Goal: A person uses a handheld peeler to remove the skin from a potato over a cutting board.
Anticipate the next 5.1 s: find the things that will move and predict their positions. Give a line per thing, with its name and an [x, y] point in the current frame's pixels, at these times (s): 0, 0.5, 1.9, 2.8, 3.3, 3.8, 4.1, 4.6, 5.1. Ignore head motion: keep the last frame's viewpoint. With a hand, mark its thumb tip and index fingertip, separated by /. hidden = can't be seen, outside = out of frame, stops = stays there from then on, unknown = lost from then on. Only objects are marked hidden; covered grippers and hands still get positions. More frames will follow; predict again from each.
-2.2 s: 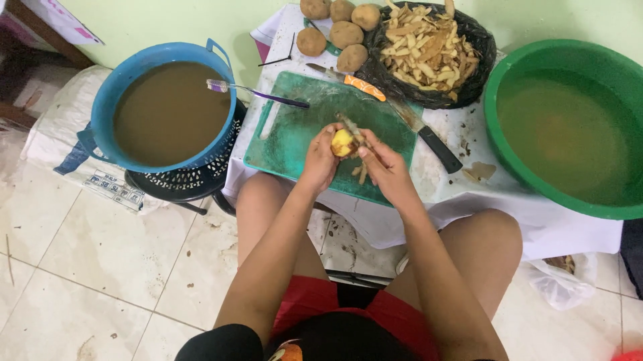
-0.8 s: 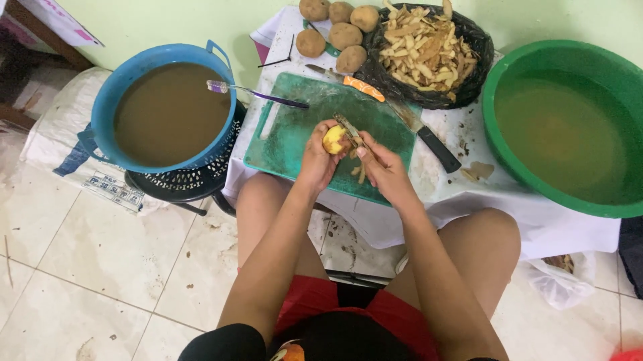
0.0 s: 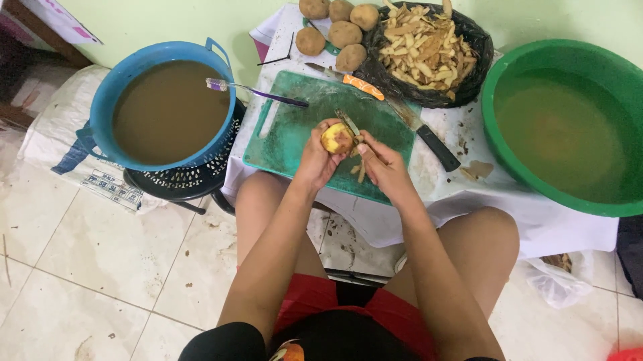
orange-handled peeler: [359, 136] [362, 136] [368, 140] [382, 139] [396, 137] [367, 141] [366, 141] [383, 138] [383, 143]
left hand: [326, 123]/[340, 122] [324, 124]/[338, 123] [356, 147]/[356, 132] [348, 144]/[349, 122] [348, 146]/[350, 126] [355, 148]/[355, 126] [355, 148]/[356, 126] [349, 144]/[356, 133] [349, 143]/[355, 132]
right hand: [362, 148]/[360, 133] [364, 144]/[364, 131] [368, 151]/[371, 134] [373, 145]/[382, 134] [378, 146]/[388, 141] [371, 153]/[368, 147] [369, 154]/[370, 144] [378, 148]/[378, 143] [376, 155]/[374, 137]

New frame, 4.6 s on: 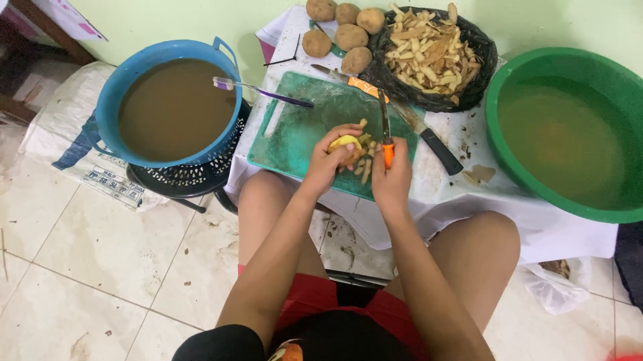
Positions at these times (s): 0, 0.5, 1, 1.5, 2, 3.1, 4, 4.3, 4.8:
partly peeled yellow potato: [346, 148] [346, 149] [349, 134] [358, 143] [363, 138] [353, 142] [351, 140] [347, 140] [345, 140]
orange-handled peeler: [388, 139] [387, 145] [382, 145] [389, 150] [400, 142] [385, 149] [380, 142] [359, 157] [357, 155]
left hand: [354, 145]/[360, 134] [354, 144]/[360, 134] [350, 139]/[346, 120] [366, 160]/[352, 128] [353, 144]/[354, 124] [351, 137]/[356, 116] [343, 128]/[350, 120] [336, 128]/[346, 121] [334, 125]/[349, 122]
right hand: [382, 149]/[382, 144] [380, 156]/[378, 139] [372, 153]/[377, 148] [358, 157]/[369, 137] [370, 151]/[378, 132] [352, 159]/[364, 138] [383, 147]/[385, 135] [354, 160]/[364, 138] [351, 157]/[359, 129]

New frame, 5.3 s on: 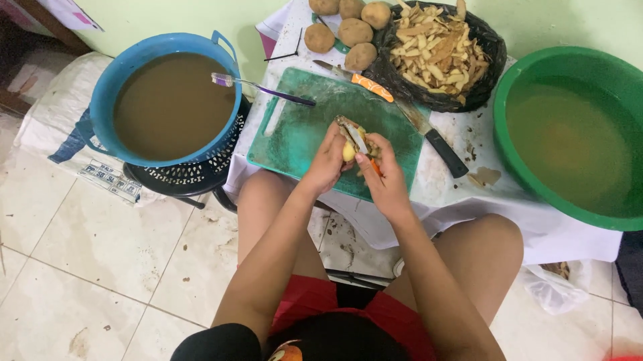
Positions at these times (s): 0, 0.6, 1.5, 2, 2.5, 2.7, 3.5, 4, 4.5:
partly peeled yellow potato: [351, 144] [349, 145] [342, 139] [340, 137] [338, 139] [343, 146] [342, 139] [340, 141] [344, 144]
orange-handled peeler: [367, 154] [367, 150] [350, 164] [352, 162] [356, 162] [360, 153] [359, 159] [355, 163] [361, 158]
left hand: [342, 133]/[355, 126] [339, 130]/[350, 126] [335, 124]/[354, 126] [334, 122]/[352, 124] [332, 122]/[348, 123] [338, 128]/[350, 126] [330, 124]/[342, 121] [327, 122]/[346, 123] [338, 131]/[347, 129]
right hand: [361, 155]/[366, 137] [365, 156]/[365, 135] [346, 169]/[348, 138] [350, 166]/[351, 139] [349, 165]/[350, 137] [358, 160]/[358, 141] [355, 164]/[361, 133] [349, 168]/[353, 135] [353, 158]/[358, 130]

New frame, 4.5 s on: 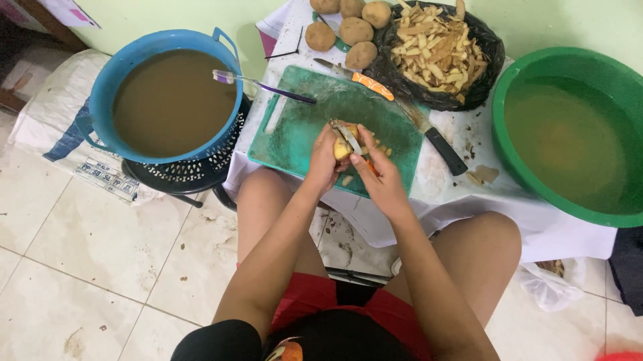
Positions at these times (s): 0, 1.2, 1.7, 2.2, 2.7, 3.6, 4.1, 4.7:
orange-handled peeler: [362, 155] [367, 166] [368, 158] [364, 153] [365, 152] [373, 140] [366, 150] [362, 152]
left hand: [337, 129]/[346, 128] [344, 129]/[346, 129] [348, 131]/[351, 129] [335, 117]/[347, 120] [345, 122]/[347, 135] [333, 120]/[351, 113] [337, 125]/[348, 111] [334, 122]/[345, 134]
right hand: [354, 156]/[359, 127] [369, 160]/[359, 136] [371, 152]/[360, 143] [366, 154]/[365, 128] [368, 150]/[361, 132] [377, 139]/[379, 126] [363, 154]/[373, 121] [357, 157]/[364, 127]

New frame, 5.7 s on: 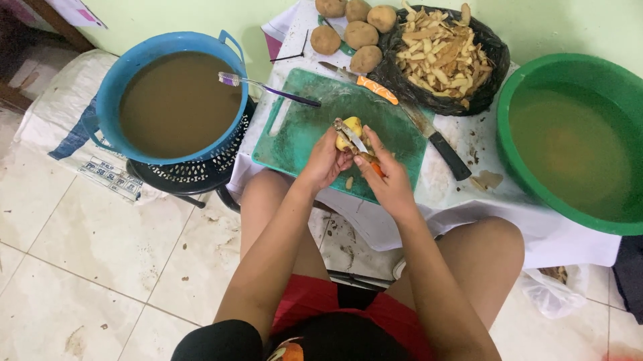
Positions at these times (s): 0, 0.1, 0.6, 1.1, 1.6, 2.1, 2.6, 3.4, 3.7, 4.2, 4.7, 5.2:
partly peeled yellow potato: [349, 134] [349, 135] [348, 135] [350, 135] [351, 137] [352, 136] [351, 137] [351, 137] [351, 139] [357, 148] [355, 142] [355, 141]
orange-handled peeler: [367, 154] [367, 155] [368, 155] [368, 156] [370, 156] [378, 148] [367, 157] [370, 157] [366, 158] [375, 145] [378, 147] [366, 158]
left hand: [340, 124]/[352, 135] [341, 123]/[353, 135] [340, 125]/[353, 136] [340, 125]/[353, 136] [342, 124]/[358, 132] [344, 128]/[358, 114] [343, 133]/[356, 121] [338, 126]/[358, 117] [338, 128]/[358, 119] [348, 133]/[363, 128] [342, 127]/[359, 122] [342, 133]/[364, 124]
right hand: [361, 161]/[369, 132] [363, 161]/[369, 133] [365, 161]/[372, 134] [361, 160]/[369, 131] [362, 158]/[366, 134] [377, 150]/[385, 124] [361, 162]/[365, 137] [363, 159]/[372, 126] [361, 162]/[370, 128] [372, 151]/[375, 132] [374, 153]/[383, 126] [361, 162]/[371, 131]

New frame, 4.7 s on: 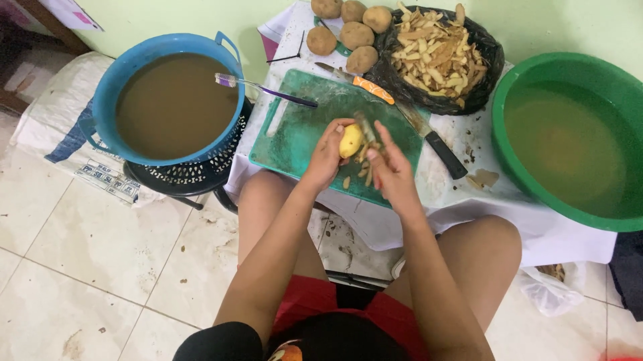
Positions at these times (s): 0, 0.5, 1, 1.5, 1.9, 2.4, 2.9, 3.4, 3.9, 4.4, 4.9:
orange-handled peeler: [374, 146] [363, 157] [371, 146] [374, 148] [370, 153] [368, 153] [366, 154] [372, 148] [368, 155] [369, 153] [383, 147]
left hand: [338, 127]/[355, 122] [338, 133]/[360, 123] [343, 129]/[359, 130] [347, 135]/[357, 126] [340, 129]/[352, 126] [338, 131]/[351, 128] [335, 129]/[350, 126] [344, 135]/[355, 129] [338, 131]/[348, 125] [341, 133]/[348, 127] [347, 140]/[353, 126]
right hand: [370, 152]/[379, 126] [357, 161]/[367, 131] [368, 152]/[369, 132] [368, 155]/[378, 127] [363, 157]/[367, 130] [364, 159]/[367, 130] [363, 159]/[366, 131] [373, 155]/[372, 135] [363, 161]/[366, 131] [363, 159]/[365, 134] [386, 143]/[385, 126]

